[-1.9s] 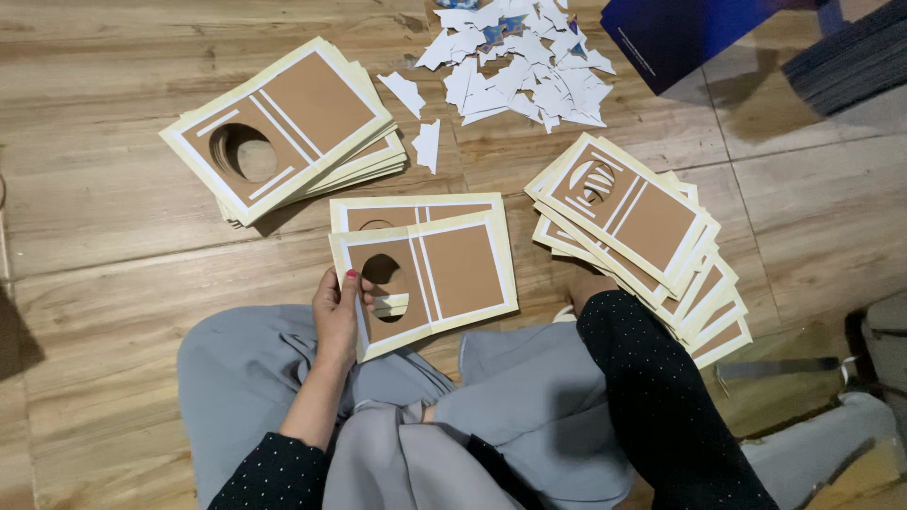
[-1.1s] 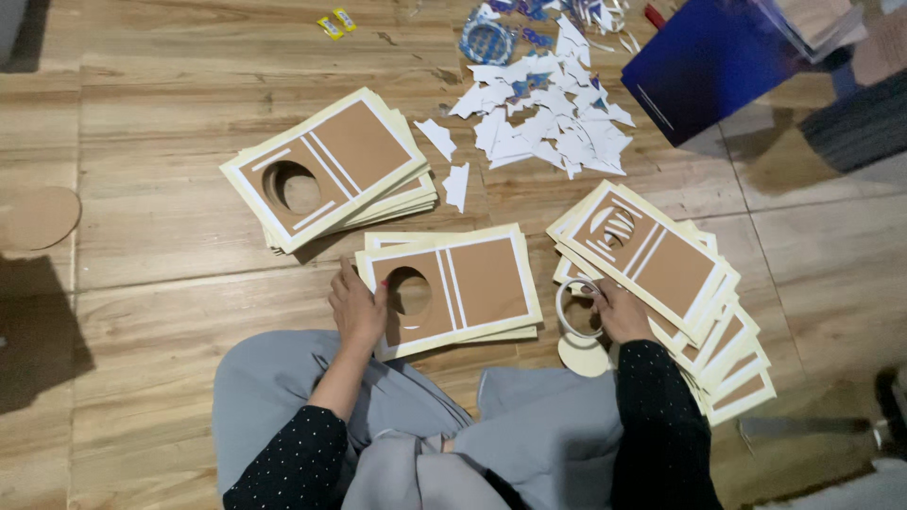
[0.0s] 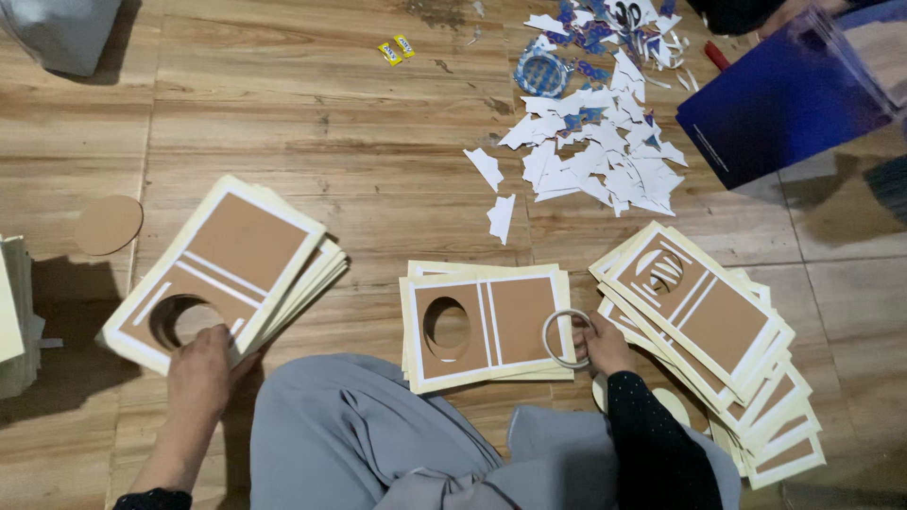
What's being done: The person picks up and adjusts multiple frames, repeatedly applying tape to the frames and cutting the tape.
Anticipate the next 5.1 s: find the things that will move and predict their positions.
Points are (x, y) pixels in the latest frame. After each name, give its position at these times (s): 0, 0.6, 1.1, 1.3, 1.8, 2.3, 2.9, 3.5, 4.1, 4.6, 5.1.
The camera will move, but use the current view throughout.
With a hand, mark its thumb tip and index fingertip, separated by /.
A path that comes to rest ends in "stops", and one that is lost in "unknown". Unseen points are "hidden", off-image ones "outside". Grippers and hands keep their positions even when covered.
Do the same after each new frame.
white tape roll: (570, 339) (565, 369) (545, 341) (562, 340) (587, 366) (506, 422) (486, 392) (497, 405) (522, 386) (491, 388) (473, 387)
thick stack of brown and cream paper frames: (217, 278) (187, 294) stops
brown and cream paper frame with round hole: (488, 324) (494, 323) (464, 306) (476, 310) (482, 317) stops
left hand: (259, 358)/(224, 340) (434, 333)/(406, 286) (411, 324)/(384, 289) (429, 338)/(381, 300) (491, 401)/(477, 364) (487, 429)/(495, 411) (464, 393)/(462, 383) (461, 391)/(459, 382) (422, 387)/(418, 334) (423, 385)/(424, 337) (421, 374)/(421, 345)
right hand: (586, 329)/(573, 322) (560, 348)/(564, 346) (538, 318)/(543, 313) (556, 321)/(564, 308) (601, 350)/(598, 342) (533, 419)/(523, 411) (474, 397)/(474, 395) (483, 386)/(482, 384) (509, 358)/(511, 354) (478, 363)/(482, 360) (452, 355)/(456, 355)

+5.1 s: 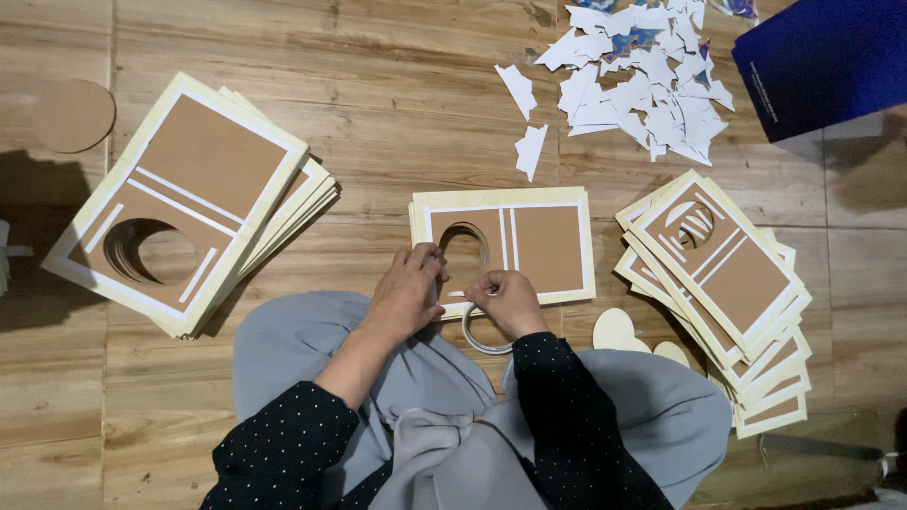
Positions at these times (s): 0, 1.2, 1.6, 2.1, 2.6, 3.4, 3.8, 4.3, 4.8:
white tape roll: (489, 329) (499, 325) (517, 321) (514, 327) (513, 325) (547, 310) (567, 331) (504, 293) (481, 254)
left hand: (438, 312)/(440, 282) (445, 291)/(440, 267) (445, 293)/(440, 265) (445, 293)/(441, 277) (438, 289)/(439, 272) (471, 311)/(478, 290) (464, 317)/(480, 288) (445, 248)/(455, 231) (434, 249)/(440, 228)
right hand: (469, 294)/(472, 295) (477, 296)/(487, 284) (495, 296)/(498, 289) (497, 296)/(499, 290) (498, 292)/(500, 289) (494, 285)/(493, 287) (574, 269)/(575, 265) (500, 267)/(500, 259) (462, 223)/(463, 225)

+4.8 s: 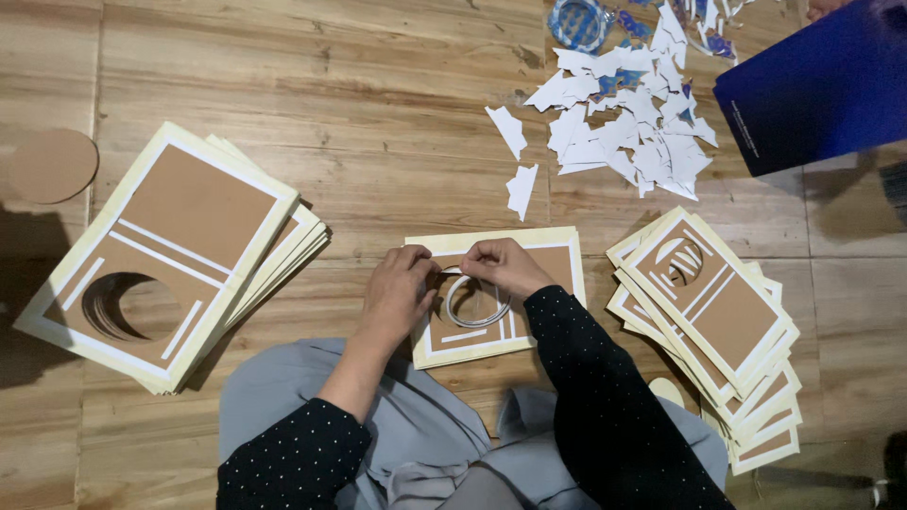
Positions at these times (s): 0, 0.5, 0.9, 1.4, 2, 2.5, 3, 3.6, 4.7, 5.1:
white tape roll: (478, 300) (477, 296) (477, 295) (477, 294) (507, 291) (507, 293) (504, 293) (540, 280) (565, 376) (628, 371)
brown and cream paper frame with round hole: (500, 296) (500, 296) (500, 296) (500, 296) (500, 296) (500, 296) (500, 296) (500, 296) (501, 298) (557, 282)
left hand: (430, 296)/(435, 275) (428, 292)/(428, 263) (428, 292)/(433, 266) (431, 293)/(437, 270) (424, 282)/(435, 270) (423, 282)/(435, 271) (429, 282)/(439, 267) (454, 289)/(472, 266) (426, 334)/(423, 312) (432, 326)/(432, 302)
right hand: (459, 269)/(459, 270) (456, 264)/(459, 264) (455, 263)/(460, 263) (454, 263)/(459, 262) (481, 262)/(485, 258) (481, 263)/(484, 259) (483, 262)/(485, 259) (485, 260)/(486, 261) (573, 321)/(583, 312) (646, 321)/(651, 321)

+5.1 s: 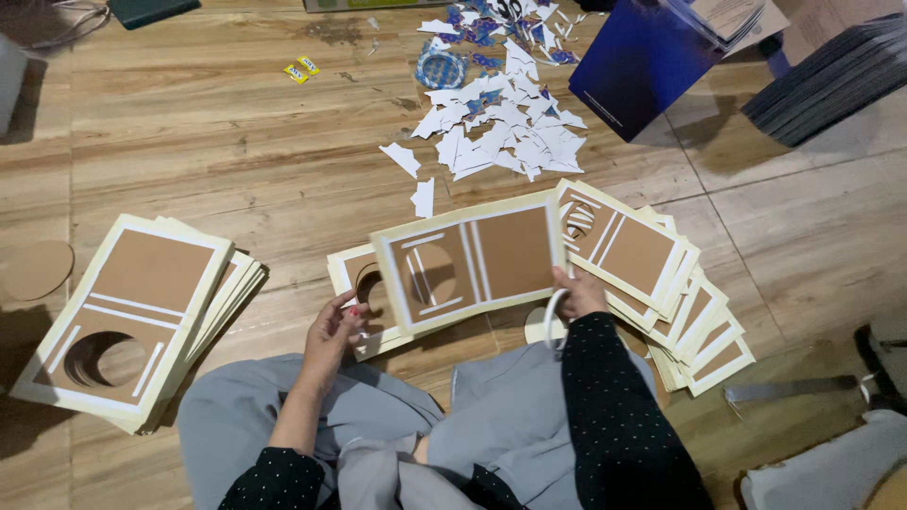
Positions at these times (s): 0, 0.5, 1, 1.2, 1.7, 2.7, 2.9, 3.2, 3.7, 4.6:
white tape roll: (556, 320) (625, 319) (419, 340) (442, 335) (440, 354) (459, 349) (465, 350) (467, 353) (434, 364) (451, 362)
brown and cream paper frame with round hole: (473, 262) (622, 252) stops
brown and cream paper frame with round hole: (380, 306) (380, 306) (380, 306) (369, 258) (380, 262) (399, 282) (406, 289) (411, 274) (404, 268) (415, 271)
left hand: (354, 311)/(354, 294) (348, 311)/(347, 294) (378, 331)/(379, 318) (398, 305)/(384, 296) (385, 289)/(383, 295) (354, 311)/(328, 304) (355, 302)/(345, 298) (346, 291)/(346, 288) (359, 303)/(348, 281) (393, 352)/(390, 330)
right hand: (552, 271)/(562, 272) (636, 276)/(650, 277) (406, 305)/(405, 310) (419, 315)/(426, 293) (419, 333)/(416, 299) (454, 320)/(463, 312) (473, 302)/(490, 288) (486, 326)/(500, 320) (444, 344)/(440, 335) (425, 345)/(429, 344)

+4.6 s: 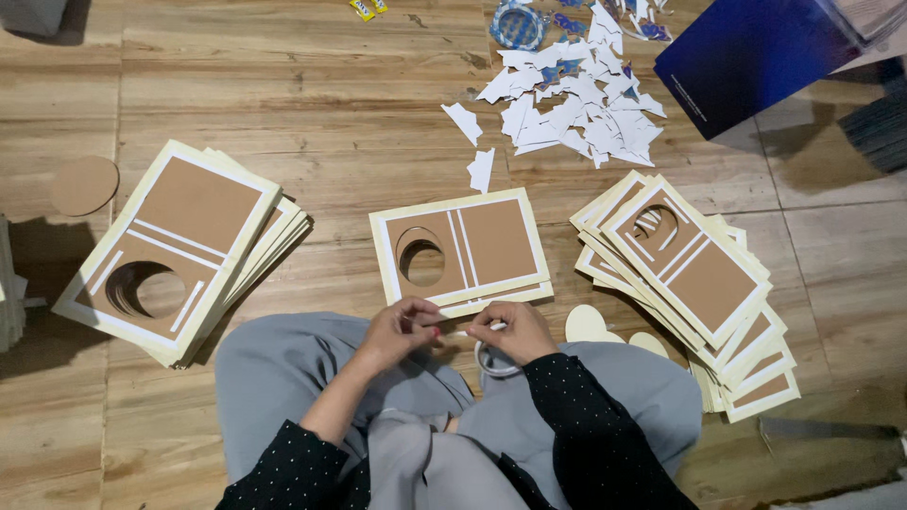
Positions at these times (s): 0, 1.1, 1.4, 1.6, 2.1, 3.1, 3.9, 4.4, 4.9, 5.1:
white tape roll: (497, 354) (460, 314) (459, 313) (460, 314) (475, 307) (477, 311) (517, 300) (448, 273) (451, 264) (447, 259)
left hand: (434, 332)/(433, 308) (392, 322)/(408, 294) (393, 319)/(409, 294) (395, 316)/(409, 291) (397, 314)/(410, 291) (422, 312)/(430, 284) (435, 319)/(446, 295) (383, 284)/(398, 250) stops
right hand: (472, 332)/(476, 331) (430, 295)/(438, 294) (430, 292)/(437, 292) (433, 287)/(438, 286) (447, 285)/(453, 280) (454, 284)/(460, 280) (510, 240)/(517, 238) (423, 247)/(430, 248) (419, 242)/(423, 248) (416, 241)/(421, 247)

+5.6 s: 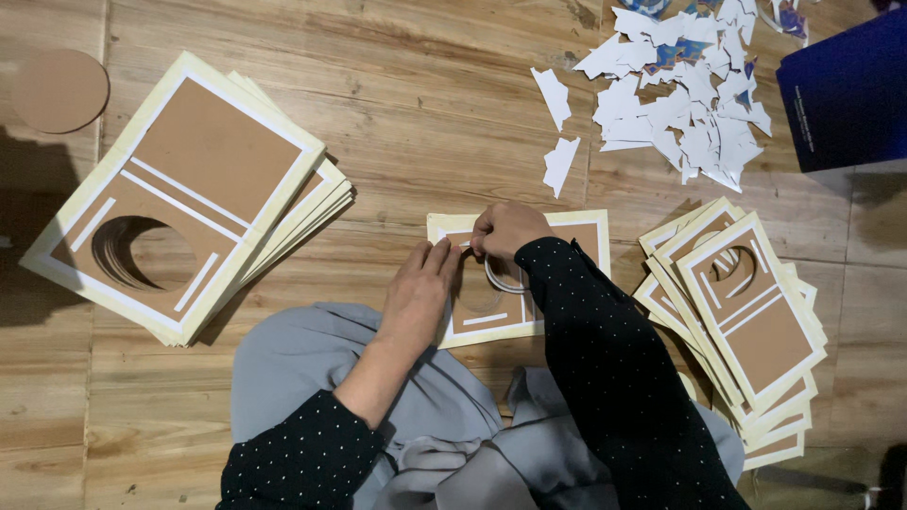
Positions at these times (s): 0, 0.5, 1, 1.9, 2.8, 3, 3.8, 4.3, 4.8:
white tape roll: (509, 268) (504, 269) (527, 272) (524, 275) (603, 350) (583, 358) (786, 396) (491, 348) (491, 346)
brown and cream paper frame with round hole: (523, 278) (523, 278) (523, 278) (523, 278) (528, 272) (523, 271) (738, 298) stops
left hand: (439, 281)/(458, 252) (448, 273)/(462, 247) (457, 294)/(461, 248) (470, 266)/(480, 240) (461, 302)/(432, 251) (465, 317)/(437, 269) (460, 335)/(476, 302) (477, 338)/(475, 333) (477, 329)/(475, 328)
right hand: (478, 246)/(478, 252) (478, 239)/(490, 237) (502, 241)/(504, 234) (505, 242)/(506, 239) (605, 283)/(626, 292) (591, 297)/(610, 297) (814, 359)/(828, 365) (481, 348)/(482, 334) (489, 334)/(488, 327)

